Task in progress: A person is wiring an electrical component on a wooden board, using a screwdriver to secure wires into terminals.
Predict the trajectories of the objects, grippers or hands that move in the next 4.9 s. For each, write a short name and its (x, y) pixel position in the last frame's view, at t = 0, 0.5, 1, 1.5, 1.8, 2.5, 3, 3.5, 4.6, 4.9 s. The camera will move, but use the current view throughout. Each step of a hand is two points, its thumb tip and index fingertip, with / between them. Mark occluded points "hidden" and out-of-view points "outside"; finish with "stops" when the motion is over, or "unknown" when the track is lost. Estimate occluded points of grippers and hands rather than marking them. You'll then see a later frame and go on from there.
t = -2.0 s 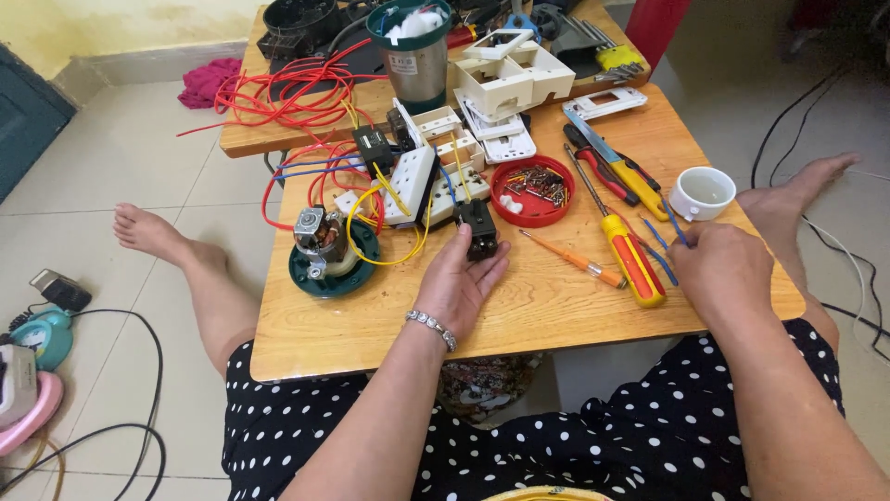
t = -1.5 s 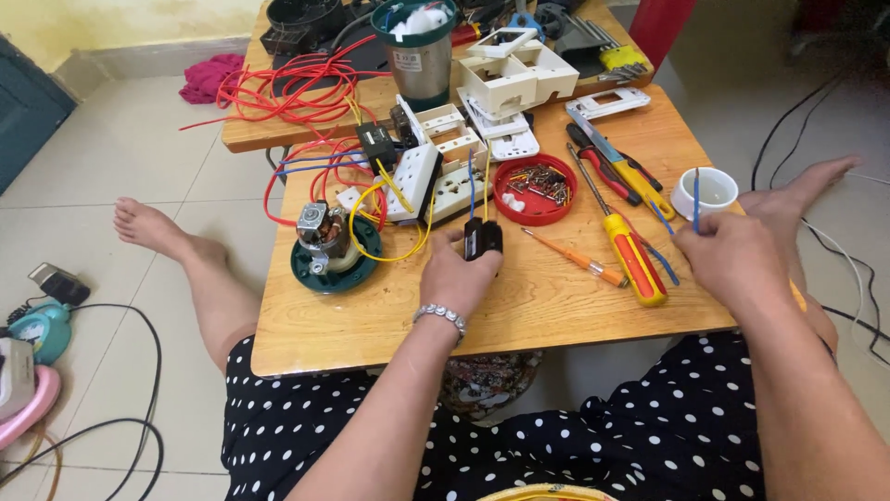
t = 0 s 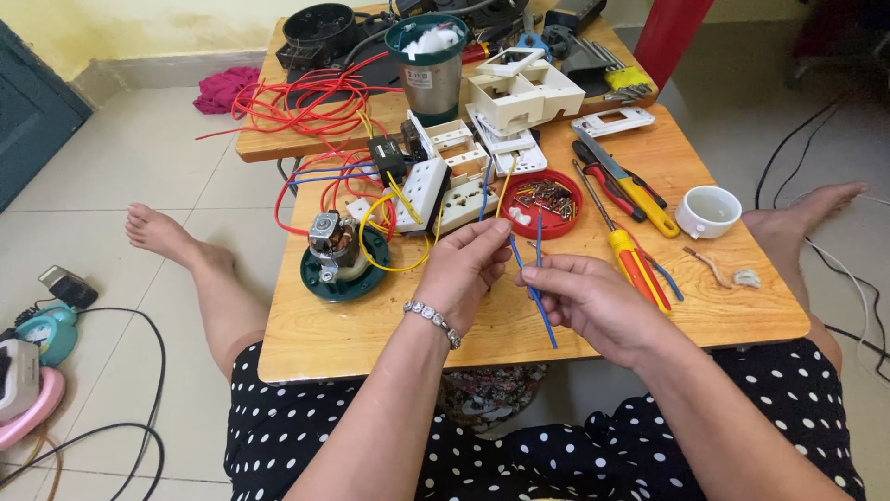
black circuit breaker with blue and yellow leads: hidden hidden hidden hidden hidden (485, 276) (483, 279) (482, 260) (500, 256) (495, 252)
long blue wire piece: (534, 292) (538, 297) (537, 296) (538, 298) (537, 298) (525, 314) (521, 316) (531, 307) (531, 276) (543, 321)
short blue wire piece: (540, 244) (539, 247) (539, 249) (541, 252) (539, 252) (521, 273) (514, 274) (536, 264) (555, 241) (544, 278)
left hand: (507, 225)/(505, 224) (503, 230)/(503, 232) (500, 230)/(504, 236) (494, 227)/(507, 238) (501, 229)/(511, 234) (508, 235)/(507, 238) (500, 240)/(503, 243) (467, 246)/(462, 256) (511, 252)/(491, 244) (501, 241)/(491, 246)
right hand: (524, 272)/(520, 278) (526, 276)/(529, 284) (527, 277)/(533, 288) (530, 276)/(537, 288) (529, 278)/(535, 291) (507, 301)/(523, 313) (505, 303)/(516, 313) (524, 295)/(528, 303) (525, 254)/(524, 261) (530, 304)/(533, 313)

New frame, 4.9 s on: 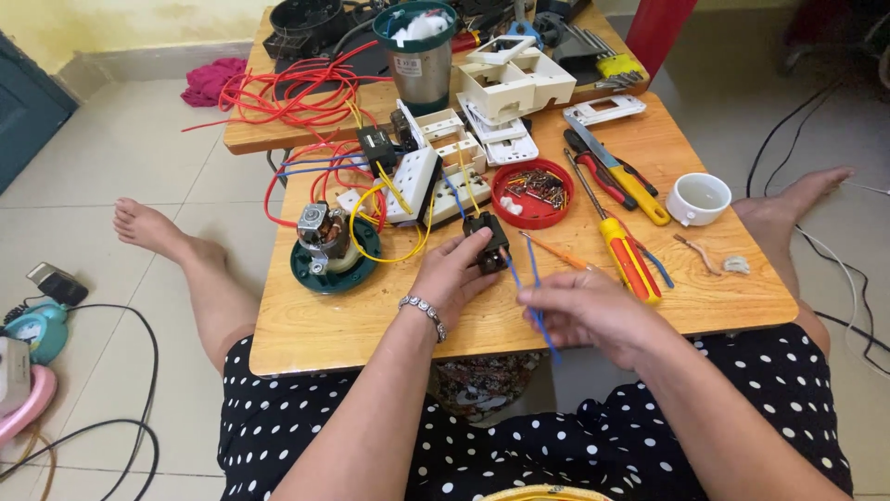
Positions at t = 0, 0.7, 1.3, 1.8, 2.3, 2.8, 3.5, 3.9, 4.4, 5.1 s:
long blue wire piece: (534, 309) (526, 320) (524, 314) (521, 316) (511, 311) (464, 314) (432, 310) (423, 296) (424, 291) (428, 280)
short blue wire piece: (533, 264) (523, 275) (524, 269) (526, 267) (513, 266) (525, 261) (521, 254) stops
small orange tester screwdriver: (563, 255) (563, 255) (563, 255) (563, 255) (563, 255) (563, 255) (556, 253) (534, 258) (497, 266) (497, 267)
left hand: (492, 229)/(482, 235) (487, 214)/(483, 230) (496, 217)/(486, 229) (498, 217)/(481, 223) (492, 210)/(472, 215) (480, 267)/(487, 222) (495, 252)/(475, 228) (485, 253)/(461, 232) (486, 246)/(458, 232) (485, 245)/(460, 233)
right hand: (521, 292)/(524, 301) (512, 304)/(519, 315) (513, 297)/(517, 307) (509, 295)/(513, 306) (501, 292)/(506, 300) (527, 287)/(534, 276) (563, 264)/(560, 249) (550, 289)/(542, 282) (517, 276)/(505, 269) (518, 275)/(503, 268)

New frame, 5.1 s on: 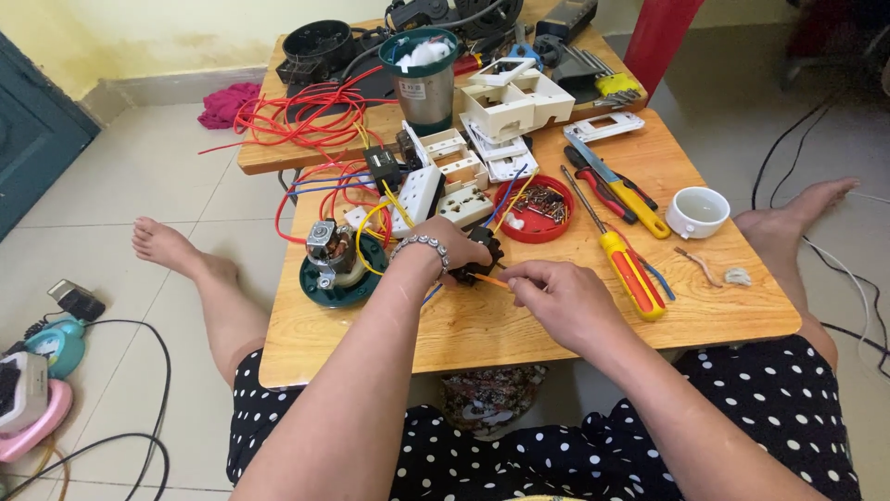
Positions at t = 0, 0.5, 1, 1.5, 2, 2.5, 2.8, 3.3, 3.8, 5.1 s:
long blue wire piece: (431, 294) (403, 310) (377, 325) (382, 320) (382, 319) (383, 319) stops
small orange tester screwdriver: (495, 281) (502, 293) (484, 298) (490, 300) (487, 294) (490, 296) stops
left hand: (486, 259)/(462, 248) (479, 264)/(465, 251) (478, 277)/(462, 256) stops
right hand: (518, 288)/(504, 281) (507, 310)/(498, 293) (494, 309)/(492, 308) (506, 300)/(498, 310) (504, 306)/(496, 303) (501, 312)/(500, 307) (497, 306)/(501, 300) (509, 303)/(499, 314) (506, 315)/(505, 316) (505, 312)/(504, 315)

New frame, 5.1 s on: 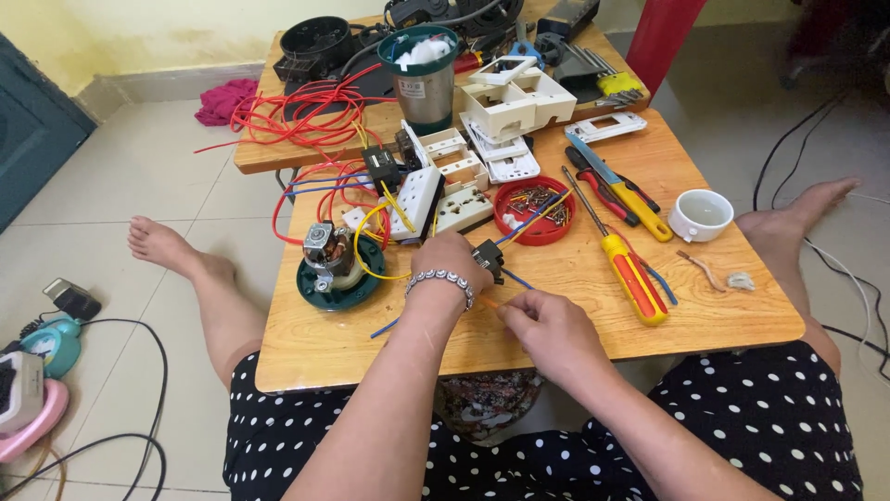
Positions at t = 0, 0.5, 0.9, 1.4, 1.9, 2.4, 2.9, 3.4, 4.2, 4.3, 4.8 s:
black circuit breaker with blue and yellow leads: (487, 260) (487, 260) (489, 261) (490, 263) (485, 261) (488, 261) (485, 260) (483, 262) (476, 257) (467, 252) (478, 260)
long blue wire piece: (385, 328) (386, 329) (386, 330) (387, 328) (384, 328) (385, 329) (382, 335) (382, 328) (419, 319) (426, 337) (454, 342)
small orange tester screwdriver: (492, 305) (498, 306) (511, 325) (510, 327) (500, 321) (503, 320) (485, 304) (496, 320) (491, 298) (513, 293) (549, 279)
left hand: (477, 283)/(466, 262) (476, 281)/(466, 263) (477, 282)/(466, 264) (480, 283)/(467, 264) (479, 282)/(468, 259) (478, 283)/(469, 258) (476, 283)/(465, 257) (474, 285)/(465, 259) (488, 270)/(462, 257) (483, 280)/(468, 254) (481, 252)/(465, 259)
right hand: (507, 316)/(506, 319) (507, 321)/(496, 305) (502, 309)/(494, 310) (503, 309)/(493, 314) (492, 301)/(487, 306) (499, 305)/(493, 311) (493, 319)/(481, 306) (485, 306)/(482, 302) (502, 307)/(496, 307) (511, 308)/(510, 301) (545, 295)/(546, 284)

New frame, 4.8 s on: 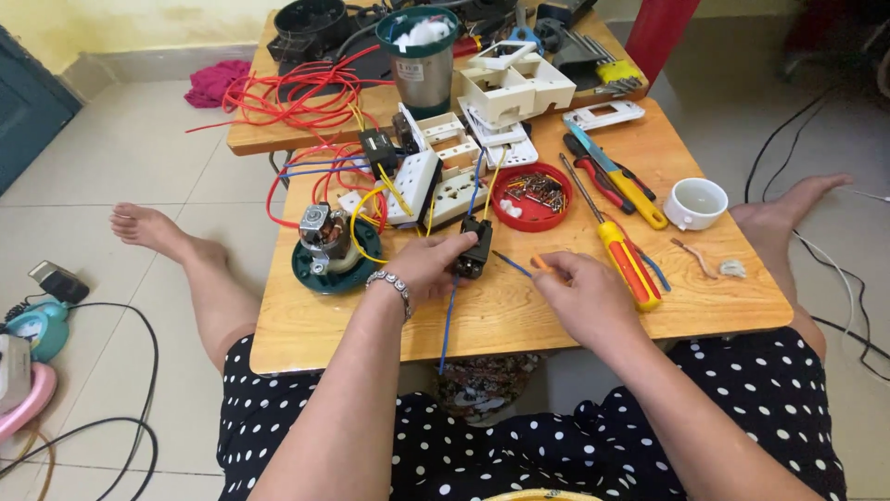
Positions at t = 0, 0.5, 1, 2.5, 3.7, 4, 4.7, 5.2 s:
black circuit breaker with blue and yellow leads: (473, 246) (483, 243) (496, 237) (496, 220) (511, 254) stops
long blue wire piece: (448, 327) (477, 322) (500, 318) (486, 300) hidden hidden hidden hidden
short blue wire piece: (515, 264) (532, 267) (541, 303) (512, 281) hidden hidden hidden hidden
small orange tester screwdriver: (542, 264) (544, 260) (558, 292) (526, 274) (557, 240) (557, 241) (548, 237) (556, 249)
left hand: (475, 238)/(459, 245) (488, 226)/(471, 242) (502, 220)/(489, 238) (502, 209)/(487, 217) (493, 285)/(513, 231) (476, 281)/(498, 242) (482, 280)/(485, 247) (475, 277)/(482, 243)
right hand: (538, 281)/(539, 270) (539, 283)/(546, 284) (537, 319)/(545, 330) (504, 295)/(504, 304) (526, 241)/(536, 254) (524, 242)/(536, 259) (516, 232)/(537, 248) (553, 259)/(562, 262)

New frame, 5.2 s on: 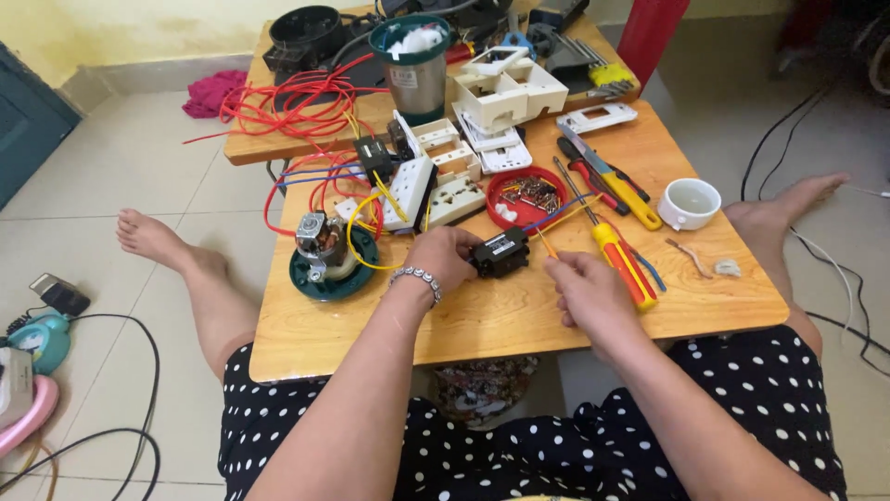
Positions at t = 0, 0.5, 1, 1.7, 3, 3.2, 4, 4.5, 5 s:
long blue wire piece: hidden hidden hidden hidden (466, 257) (401, 288) (424, 258) (412, 248) (416, 265)
small orange tester screwdriver: (551, 250) (552, 238) (532, 255) (576, 299) (515, 233) (513, 232) (513, 227) (510, 231) (506, 230)
left hand: (472, 280)/(478, 246) (473, 275)/(488, 243) (477, 270)/(492, 243) (475, 268)/(489, 252) (477, 277)/(482, 224) (477, 282)/(473, 266) (461, 265)/(466, 259) (454, 257)/(440, 260) (463, 258)/(455, 260)
right hand: (548, 261)/(557, 263) (521, 259)/(547, 251) (501, 277)/(531, 232) (560, 309)/(568, 290) (515, 280)/(502, 236) (513, 277)/(500, 236) (502, 277)/(496, 234) stops

